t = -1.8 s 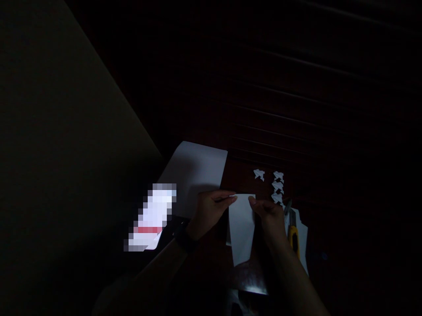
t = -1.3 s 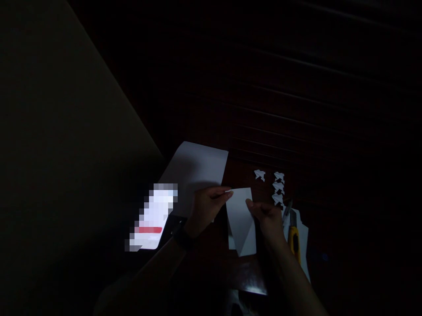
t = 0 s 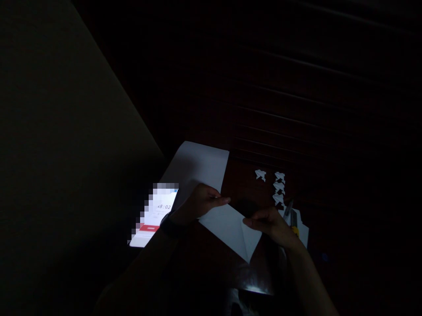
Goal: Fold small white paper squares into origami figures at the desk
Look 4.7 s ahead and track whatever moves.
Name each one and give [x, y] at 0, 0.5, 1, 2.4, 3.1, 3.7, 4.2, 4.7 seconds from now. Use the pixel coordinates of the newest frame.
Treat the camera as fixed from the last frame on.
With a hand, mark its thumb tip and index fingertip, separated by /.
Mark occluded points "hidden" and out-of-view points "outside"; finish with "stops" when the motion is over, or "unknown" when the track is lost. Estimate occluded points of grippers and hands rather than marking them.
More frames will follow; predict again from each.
small white folded paper: [232, 229] [232, 221] [235, 237] [240, 226] [262, 217] [229, 200] [242, 211] [245, 207]
left hand: [229, 201]/[220, 210] [228, 198]/[223, 204] [236, 221]/[239, 222] [234, 215]/[237, 218] [224, 209]/[227, 209] [222, 199]/[228, 203] [233, 211]/[230, 215] [237, 204]/[235, 210]
right hand: [247, 221]/[252, 232] [266, 206]/[262, 203] [242, 222]/[240, 230] [246, 214]/[247, 220] [275, 207]/[275, 209] [243, 226]/[247, 204] [253, 213]/[251, 214] [254, 206]/[252, 210]

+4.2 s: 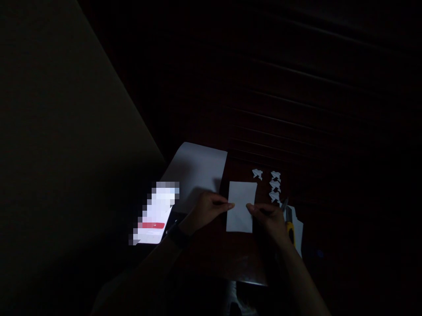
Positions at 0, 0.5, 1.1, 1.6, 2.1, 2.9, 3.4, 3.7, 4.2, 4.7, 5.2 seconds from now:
small white folded paper: [241, 206] [244, 202] [247, 207] [246, 193] [236, 196] [239, 210] [238, 210] [239, 210] [239, 211] stops
left hand: [233, 206]/[230, 211] [237, 199]/[235, 206] [237, 204]/[238, 205] [231, 186]/[236, 185] [230, 188]/[229, 184] [237, 197]/[236, 194] [237, 197]/[237, 194] [237, 197]/[238, 197] [236, 196]/[237, 196] [236, 195]/[236, 195] [238, 198]/[238, 195]
right hand: [251, 207]/[249, 209] [252, 202]/[250, 205] [251, 207]/[245, 201] [258, 198]/[252, 193] [247, 207]/[243, 192] [249, 199]/[248, 197] [249, 199]/[248, 197] [248, 200]/[248, 196] [252, 198]/[250, 192] [250, 199]/[249, 206] [254, 199]/[254, 199]

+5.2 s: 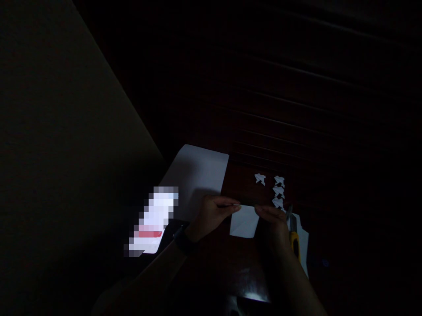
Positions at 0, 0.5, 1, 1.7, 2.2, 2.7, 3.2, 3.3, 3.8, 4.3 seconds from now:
small white folded paper: [244, 221] [243, 218] [237, 230] [231, 233] [229, 229] [232, 238] [228, 226] [229, 224] [238, 219] [247, 227]
left hand: [240, 208]/[240, 203] [236, 203]/[237, 203] [240, 211]/[240, 211] [237, 208]/[231, 215] [234, 204]/[228, 210] [241, 213]/[236, 220] [234, 202]/[229, 209] [230, 198]/[227, 206] [237, 203]/[236, 210] [242, 217]/[244, 221]
right hand: [257, 208]/[257, 209] [253, 207]/[251, 217] [245, 215]/[246, 224] [242, 227]/[246, 237] [246, 225]/[243, 231] [241, 219]/[234, 223] [247, 221]/[242, 228] [252, 222]/[245, 228] [249, 209]/[247, 217] [251, 209]/[250, 211]

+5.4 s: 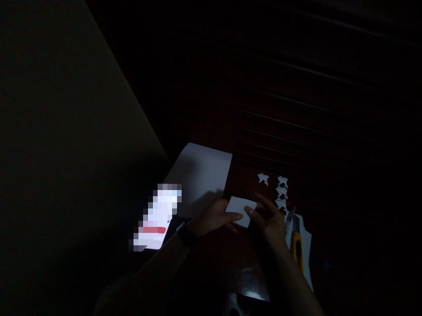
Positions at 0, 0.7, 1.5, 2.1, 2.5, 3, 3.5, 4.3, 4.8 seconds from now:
small white folded paper: [241, 212] [245, 199] [242, 204] [243, 213] [240, 216] [239, 210] [242, 208] [239, 200] [242, 206]
left hand: [243, 218]/[248, 211] [233, 192]/[241, 199] [231, 191]/[241, 194] [238, 207]/[241, 197] [239, 219]/[243, 212] [237, 201]/[237, 211] [237, 202]/[235, 209] [233, 195]/[234, 195] [237, 201]/[236, 205]
right hand: [250, 208]/[255, 195] [262, 204]/[259, 204] [255, 208]/[252, 205] [254, 207]/[249, 210] [262, 204]/[261, 203] [252, 208]/[250, 209] [256, 207]/[254, 206] [256, 211]/[259, 190] [246, 229]/[240, 220]

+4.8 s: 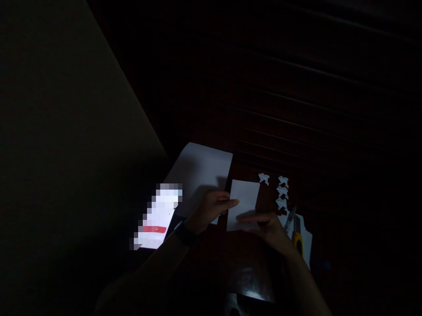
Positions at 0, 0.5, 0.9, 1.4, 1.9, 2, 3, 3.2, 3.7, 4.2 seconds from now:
small white folded paper: [243, 205] [243, 197] [250, 192] [251, 198] [249, 195] [250, 203] [248, 203] [248, 205] stops
left hand: [238, 201]/[237, 205] [235, 194]/[234, 189] [243, 209]/[243, 204] [242, 205]/[239, 202] [241, 203]/[238, 198] [241, 203]/[238, 199] [240, 202]/[240, 202] [241, 203]/[240, 203] [240, 203]/[240, 204] [238, 203]/[241, 198]
right hand: [246, 228]/[241, 220] [251, 218]/[248, 217] [254, 209]/[250, 208] [253, 207]/[252, 207] [254, 205]/[263, 191] [254, 205]/[265, 190] [249, 209]/[247, 203] [248, 210]/[248, 206] [250, 209]/[251, 205] [251, 210]/[253, 202]

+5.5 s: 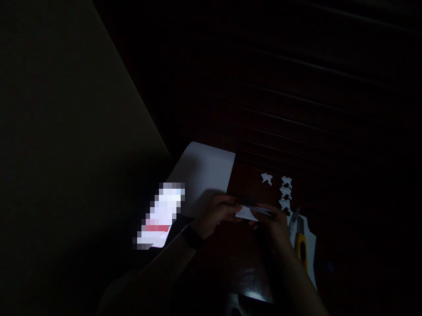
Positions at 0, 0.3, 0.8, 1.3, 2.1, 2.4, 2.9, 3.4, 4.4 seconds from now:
left hand: [242, 206]/[243, 206] [241, 206]/[238, 208] [244, 208]/[241, 209] [244, 211]/[245, 208] [243, 212]/[247, 207] [242, 213]/[247, 207] [243, 213]/[247, 207] [242, 210]/[245, 205] [250, 222]/[249, 203]
right hand: [253, 211]/[255, 205] [251, 212]/[251, 206] [255, 211]/[254, 210] [252, 213]/[253, 207] [248, 221]/[247, 206] [248, 222]/[248, 206] [250, 223]/[250, 207] [252, 218]/[247, 206] [251, 214]/[252, 206]

